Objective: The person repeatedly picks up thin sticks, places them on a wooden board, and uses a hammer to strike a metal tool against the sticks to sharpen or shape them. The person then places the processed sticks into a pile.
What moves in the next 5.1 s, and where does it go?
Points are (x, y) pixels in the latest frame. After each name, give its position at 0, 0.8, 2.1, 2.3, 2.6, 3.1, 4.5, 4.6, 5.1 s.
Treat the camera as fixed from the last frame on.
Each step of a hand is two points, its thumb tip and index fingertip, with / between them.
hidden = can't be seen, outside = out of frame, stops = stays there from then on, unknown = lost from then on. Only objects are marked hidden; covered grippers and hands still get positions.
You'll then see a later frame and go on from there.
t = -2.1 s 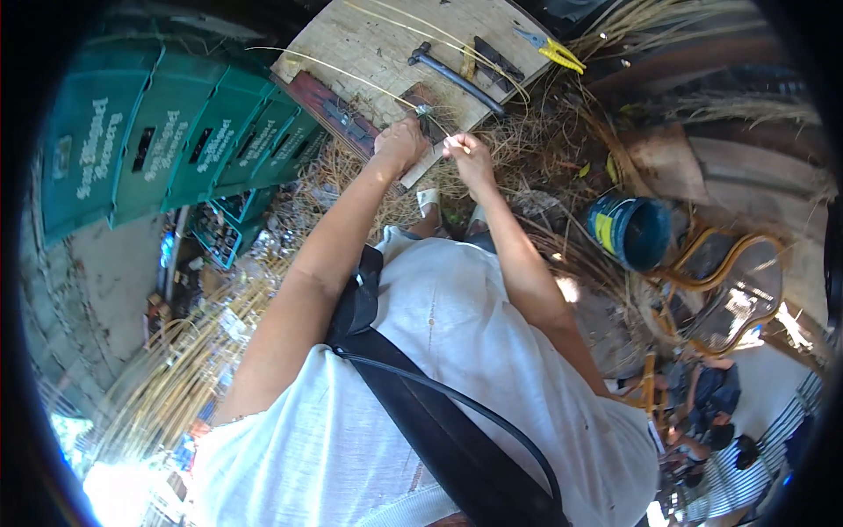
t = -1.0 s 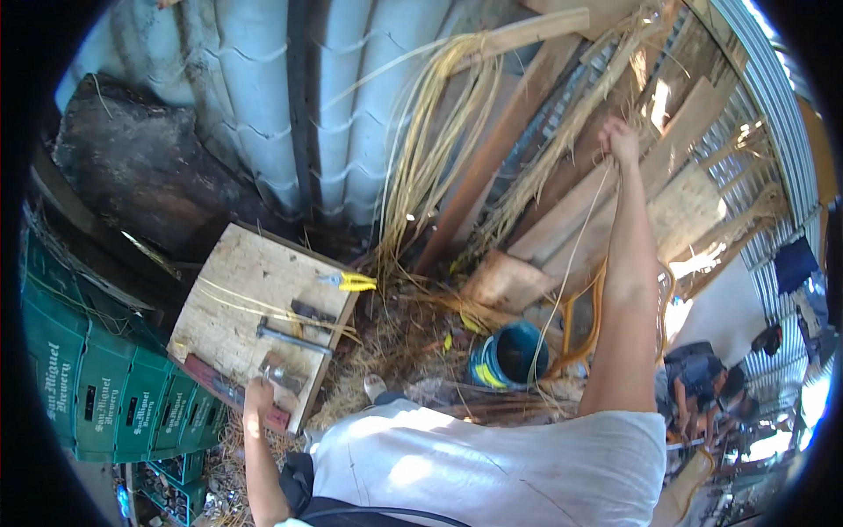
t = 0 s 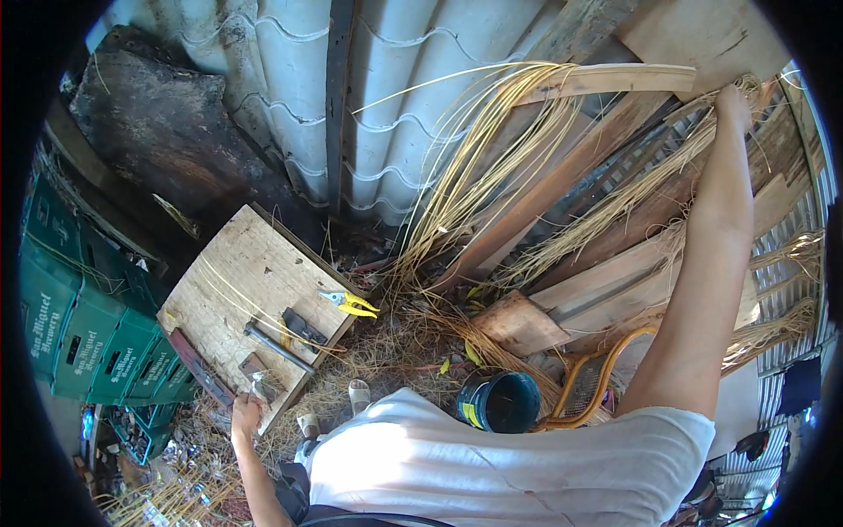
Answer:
small metal knife: (254, 387) (257, 357) (219, 335) (197, 338) (202, 357) (216, 369) (251, 370) (262, 374) (270, 379)
thin rattan strip: (261, 320) hidden (274, 350) (260, 352) (238, 372) (241, 379) (233, 339) (236, 338) (244, 352)
left hand: (251, 398)/(259, 406) (259, 379)/(258, 375) (233, 343)/(241, 346) (207, 337)/(215, 341) (215, 355)/(219, 359) (229, 366)/(231, 372) (252, 372)/(253, 375) (259, 377)/(257, 378) (268, 389)/(262, 382)
right hand: (730, 94)/(729, 92) (662, 120)/(657, 111) (361, 381)/(361, 377) (386, 383)/(384, 381) (427, 388)/(431, 383) (273, 377)/(279, 364) (279, 384)/(287, 383) (285, 392)/(293, 391) (282, 391)/(288, 391)

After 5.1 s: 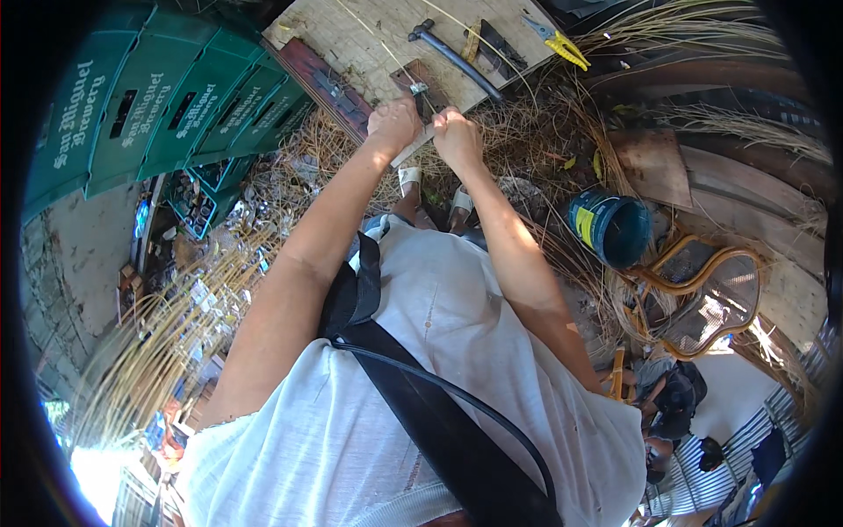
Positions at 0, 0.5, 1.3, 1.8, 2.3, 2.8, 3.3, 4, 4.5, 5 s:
small metal knife: (419, 103) (416, 98) (418, 96) (418, 98) (418, 98) (417, 98) (417, 99) (412, 96) (511, 136) (157, 75)
thin rattan strip: (398, 62) (457, 145) (425, 91) (430, 99) (429, 100) (411, 71) (429, 229) (416, 209) (479, 204) (742, 212)
left hand: (414, 113)/(405, 106) (409, 107)/(402, 102) (416, 109)/(406, 103) (414, 105)/(404, 101) (417, 111)/(406, 105) (412, 106)/(402, 102) (412, 109)/(404, 106) (406, 107)/(397, 100) (506, 157)/(492, 150) (185, 112)/(196, 113)
right hand: (438, 116)/(443, 119) (546, 314)/(548, 311) (456, 125)/(450, 124) (454, 143)/(448, 142) (446, 145)/(446, 139) (438, 126)/(436, 125) (523, 281)/(528, 271) (573, 361)/(579, 358) (562, 283)/(562, 282) (808, 264)/(802, 261)

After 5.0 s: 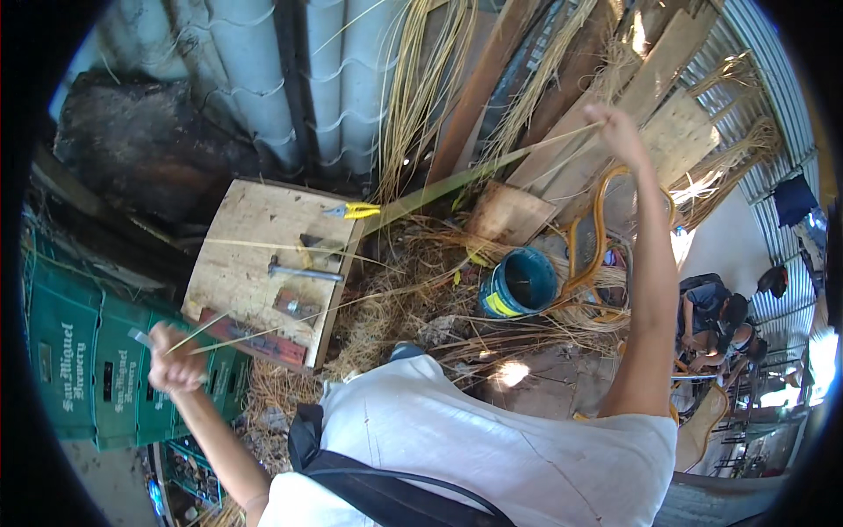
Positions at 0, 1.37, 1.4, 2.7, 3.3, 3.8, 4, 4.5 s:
small metal knife: (141, 337) (168, 271) (161, 275) hidden (282, 320) (295, 316) (295, 315) (302, 317)
thin rattan strip: (421, 198) (335, 251) (340, 256) (235, 288) (243, 298) (252, 290) (254, 289) (270, 295)
left hand: (162, 355)/(167, 358) (190, 253)/(188, 251) (184, 263)/(180, 260) (259, 310)/(263, 320) (286, 321)/(283, 328) (295, 318)/(290, 324) stops
right hand: (586, 113)/(588, 118) (439, 255)/(434, 256) (442, 258)/(438, 260) (303, 310)/(307, 311) (295, 310)/(298, 310) (309, 317)/(315, 316) (310, 317)/(314, 315) (339, 323)/(340, 321)

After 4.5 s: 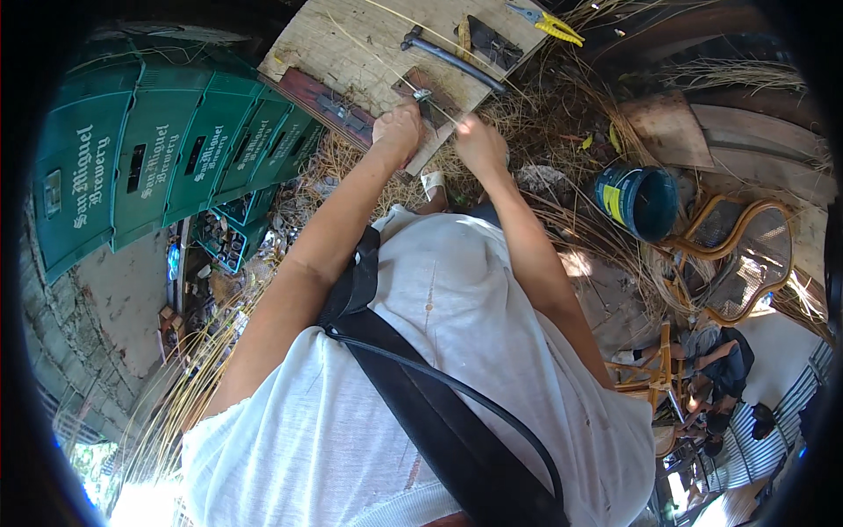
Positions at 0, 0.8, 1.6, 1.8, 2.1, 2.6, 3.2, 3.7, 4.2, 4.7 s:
small metal knife: (423, 108) (407, 79) outside hidden hidden (744, 55) (455, 197) (449, 156) (349, 59) (408, 99)
thin rattan strip: (393, 71) (665, 330) hidden hidden hidden hidden hidden hidden hidden hidden
thin rattan strip: (441, 37) (441, 37) (441, 37) (441, 37) (441, 37) (441, 37) (441, 37) (404, 8) (396, 63) (365, 52)
left hand: (417, 115)/(408, 113) (410, 83)/(404, 89) (674, 4)/(649, 1) unknown
right hand: (469, 136)/(470, 134) (728, 300)/(721, 300) unknown

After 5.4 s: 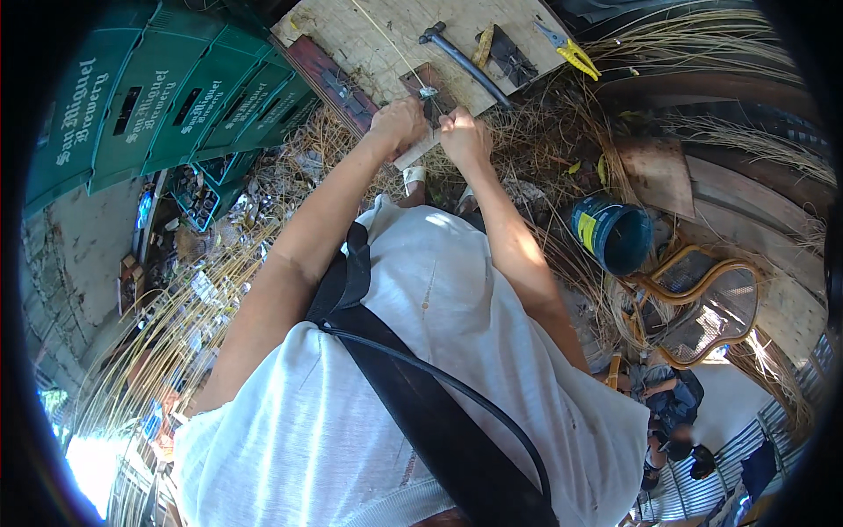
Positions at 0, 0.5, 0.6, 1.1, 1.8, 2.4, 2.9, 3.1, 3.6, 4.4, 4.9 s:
small metal knife: (428, 108) (430, 106) (430, 104) (422, 106) (423, 103) (423, 102) (422, 102) (427, 104) (424, 101) (468, 144) (513, 143)
thin rattan strip: (398, 53) (444, 117) (445, 108) (464, 151) (476, 168) (466, 155) (516, 206) (478, 176) (533, 221) (679, 409) (727, 77)
left hand: (420, 108)/(410, 110) (423, 116)/(415, 111) (422, 116)/(414, 111) (421, 120)/(411, 113) (419, 116)/(411, 112) (418, 114)/(411, 111) (417, 112)/(413, 108) (420, 116)/(413, 112) (417, 111)/(412, 108) (486, 163)/(473, 168) (163, 184)/(182, 182)
right hand: (447, 118)/(453, 120) (517, 244)/(530, 235) (483, 176)/(498, 160) (537, 282)/(534, 282) (509, 227)/(510, 218) (537, 273)/(537, 267) (475, 173)/(473, 170) (537, 288)/(532, 285) (456, 136)/(456, 136) (640, 251)/(642, 246) unknown

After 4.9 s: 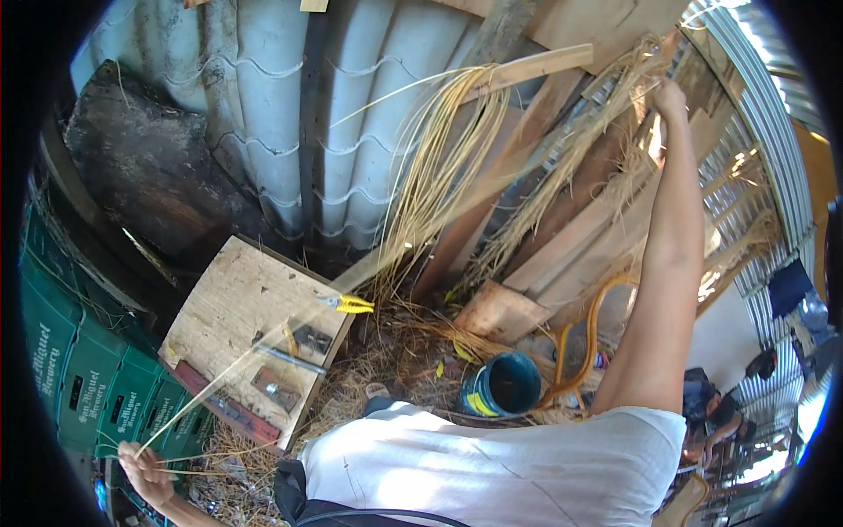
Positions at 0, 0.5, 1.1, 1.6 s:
small metal knife: (316, 400) (346, 388) (341, 337) (353, 375)
thin rattan strip: (382, 257) (483, 179) hidden hidden
left hand: (127, 456)/(138, 459) (357, 391)/(343, 392) (357, 344)/(353, 354) (367, 371)/(366, 381)
right hand: (651, 79)/(654, 76) (563, 28)/(563, 30) (526, 84)/(532, 76) (475, 110)/(472, 95)

